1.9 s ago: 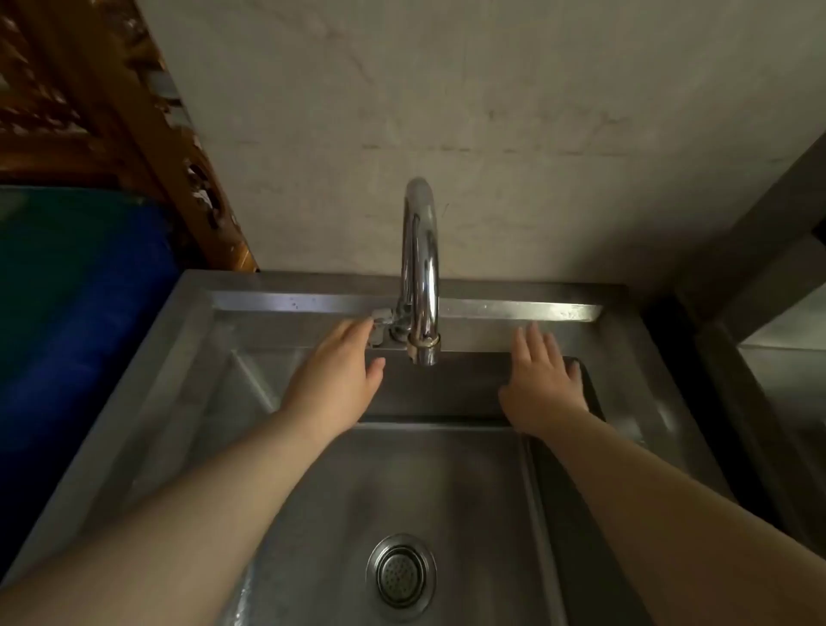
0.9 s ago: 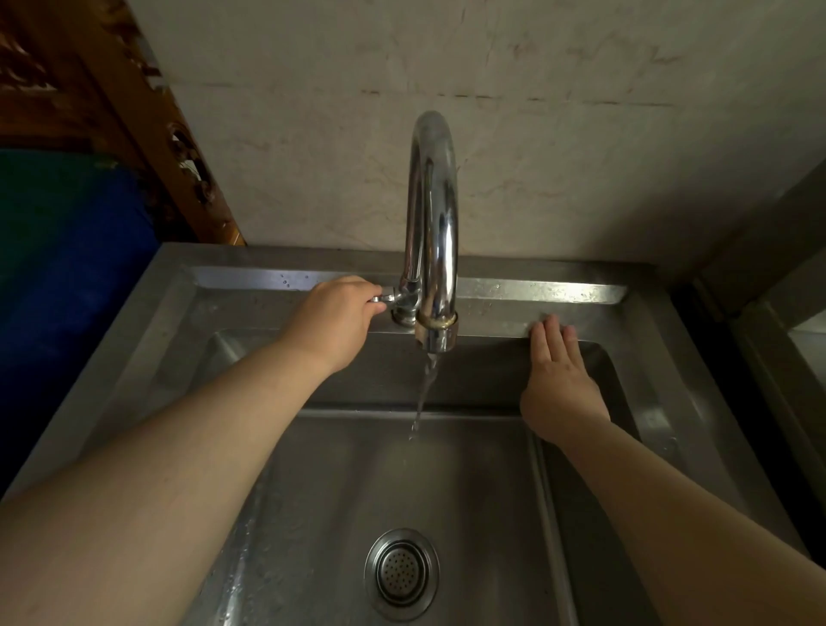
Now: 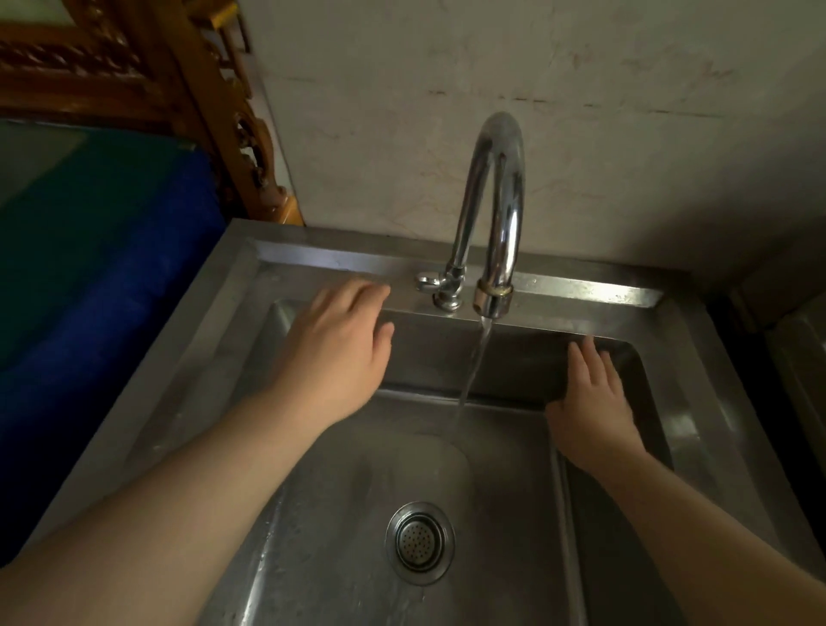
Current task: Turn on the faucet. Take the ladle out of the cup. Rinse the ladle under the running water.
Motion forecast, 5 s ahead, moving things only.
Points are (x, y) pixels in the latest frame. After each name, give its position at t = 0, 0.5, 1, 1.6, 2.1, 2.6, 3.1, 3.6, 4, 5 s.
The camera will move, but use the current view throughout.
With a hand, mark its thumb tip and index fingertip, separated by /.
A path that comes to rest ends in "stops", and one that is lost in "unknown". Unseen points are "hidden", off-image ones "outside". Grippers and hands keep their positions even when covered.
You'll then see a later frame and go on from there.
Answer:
twisted metal bar spoon with fork end: hidden hidden hidden outside outside outside outside outside (571, 522) (498, 429)
left hand: (388, 327)/(383, 289) outside unknown
right hand: (555, 401)/(576, 339) (326, 552)/(309, 515) unknown

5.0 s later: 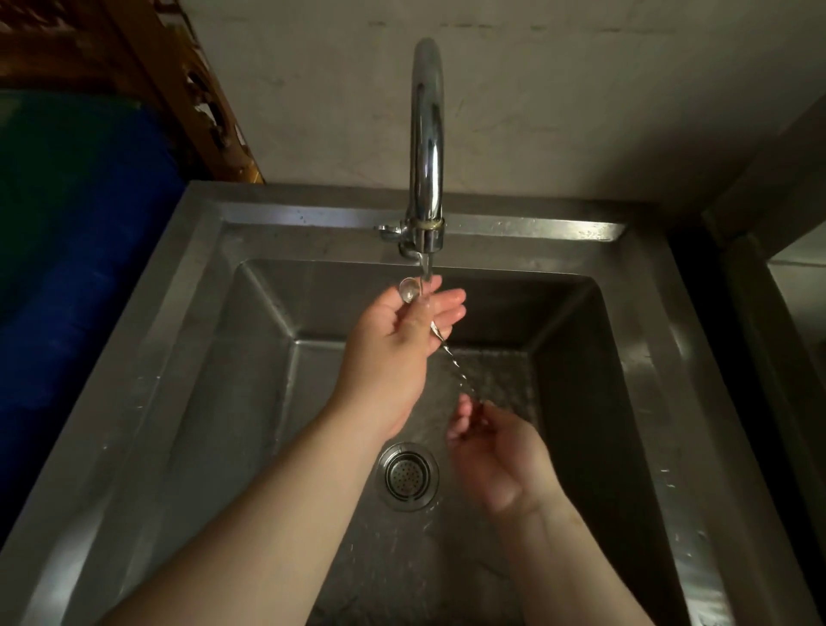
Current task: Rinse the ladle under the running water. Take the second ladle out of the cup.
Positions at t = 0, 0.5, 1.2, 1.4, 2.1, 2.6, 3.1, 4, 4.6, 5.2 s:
twisted metal bar spoon with fork end: (454, 364) (423, 365) (420, 349) (419, 340) (404, 343) (378, 349) (391, 358) (455, 449) (448, 454) hidden
left hand: (429, 297)/(442, 283) (425, 281)/(460, 300) (401, 294)/(427, 301) (385, 296)/(411, 301) (357, 315)/(367, 314) (349, 375)/(360, 369) (364, 389)/(376, 385) (402, 367)/(397, 344) (331, 374)/(331, 345) unknown
right hand: (471, 410)/(464, 403) (423, 372)/(420, 363) (407, 321)/(387, 335) (408, 324)/(398, 346) (440, 344)/(446, 367) (397, 308)/(411, 308) (416, 311)/(416, 323) (464, 506)/(454, 515) (438, 502)/(431, 510) outside

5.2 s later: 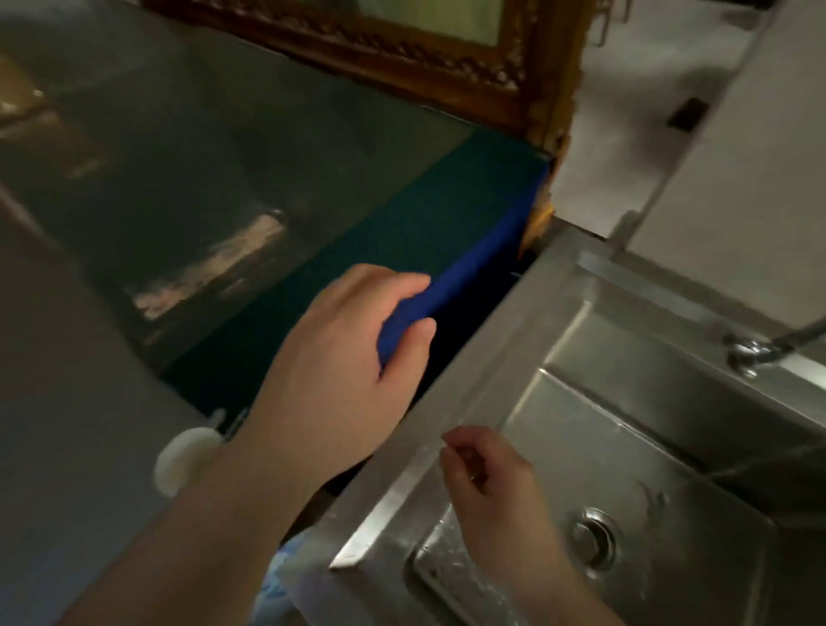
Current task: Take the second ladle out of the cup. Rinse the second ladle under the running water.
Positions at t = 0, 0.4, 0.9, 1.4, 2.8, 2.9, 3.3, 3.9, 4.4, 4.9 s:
twisted metal bar spoon with fork end: hidden (236, 423) (222, 425) (263, 426) outside outside outside (811, 514) outside (818, 459)
left hand: (420, 317)/(421, 281) (157, 415)/(145, 366) (230, 484)/(197, 443) (228, 482)/(197, 445) (701, 478)/(723, 465) (726, 489)/(755, 467) (765, 482)/(805, 463) outside outside outside
right hand: (441, 458)/(437, 454) (267, 468)/(277, 429) (244, 401)/(218, 414) (300, 405)/(274, 414) outside outside outside (770, 549)/(774, 548) outside/(783, 455) (804, 465)/(770, 470)

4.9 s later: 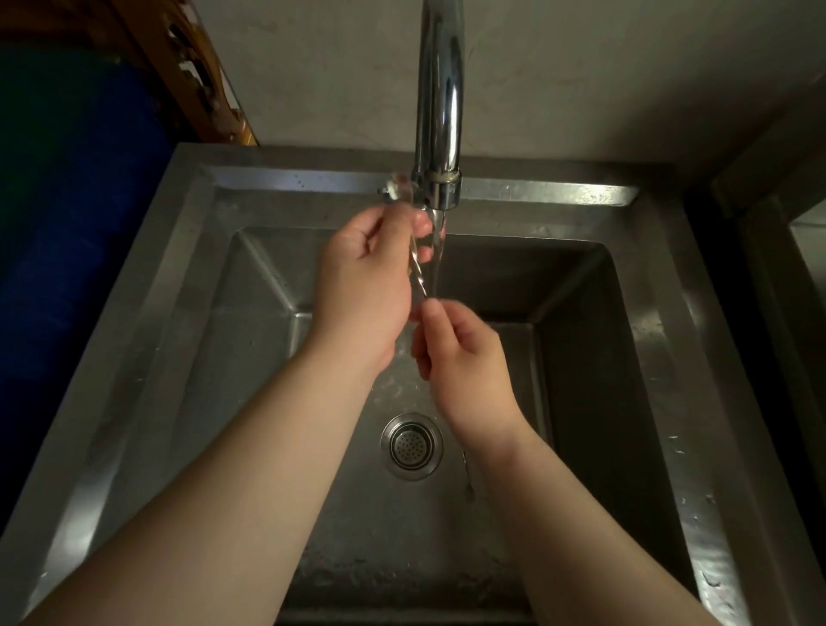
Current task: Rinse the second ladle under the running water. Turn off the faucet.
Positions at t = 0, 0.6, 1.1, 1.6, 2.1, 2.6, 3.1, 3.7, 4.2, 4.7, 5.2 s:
twisted metal bar spoon with fork end: (425, 294) (424, 287) (377, 280) (426, 341) (430, 330) (447, 374) (419, 416) (418, 408) stops
left hand: (400, 205)/(427, 217) (415, 253)/(428, 253) (364, 259)/(378, 262) (437, 339)/(442, 342) (430, 329)/(449, 331) (362, 350)/(365, 341) (395, 269)/(397, 248) (389, 233)/(388, 179) (385, 256)/(392, 196) (387, 278)/(394, 215) (394, 307)/(377, 256)
right hand: (429, 303)/(406, 329) (438, 310)/(429, 334) (443, 302)/(440, 324) (402, 259)/(400, 280) (426, 251)/(418, 262) (537, 390)/(540, 379) (416, 488)/(410, 491) (420, 460)/(424, 456) (427, 481)/(434, 449) (423, 484)/(430, 450) (437, 468)/(437, 452)

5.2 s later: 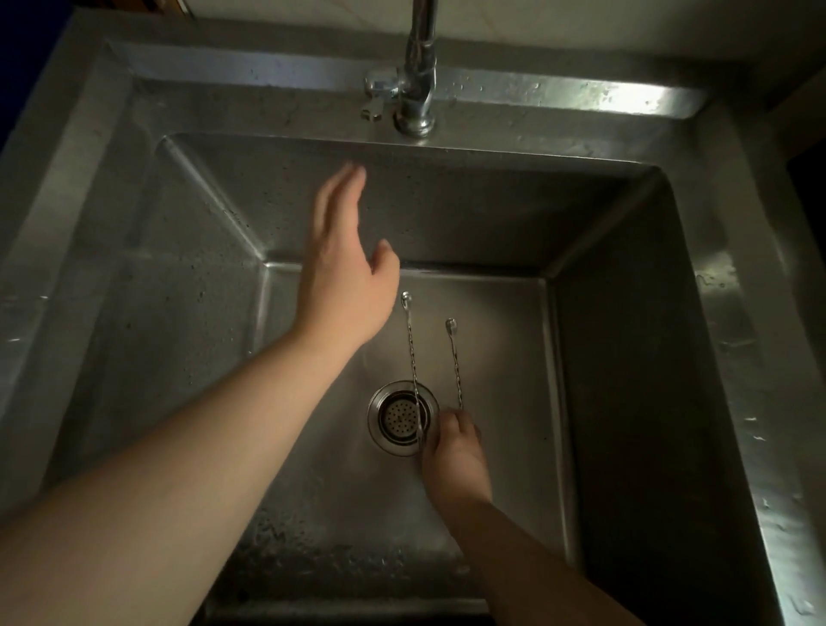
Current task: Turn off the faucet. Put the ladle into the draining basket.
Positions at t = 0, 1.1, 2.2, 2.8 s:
twisted metal bar spoon with fork end: (458, 385) (467, 379) hidden outside
twisted metal bar spoon with fork end: (414, 369) (403, 356) hidden outside
left hand: (383, 246)/(360, 173) (400, 416)/(399, 419) unknown
right hand: (435, 444)/(435, 426) (463, 419)/(464, 428) unknown

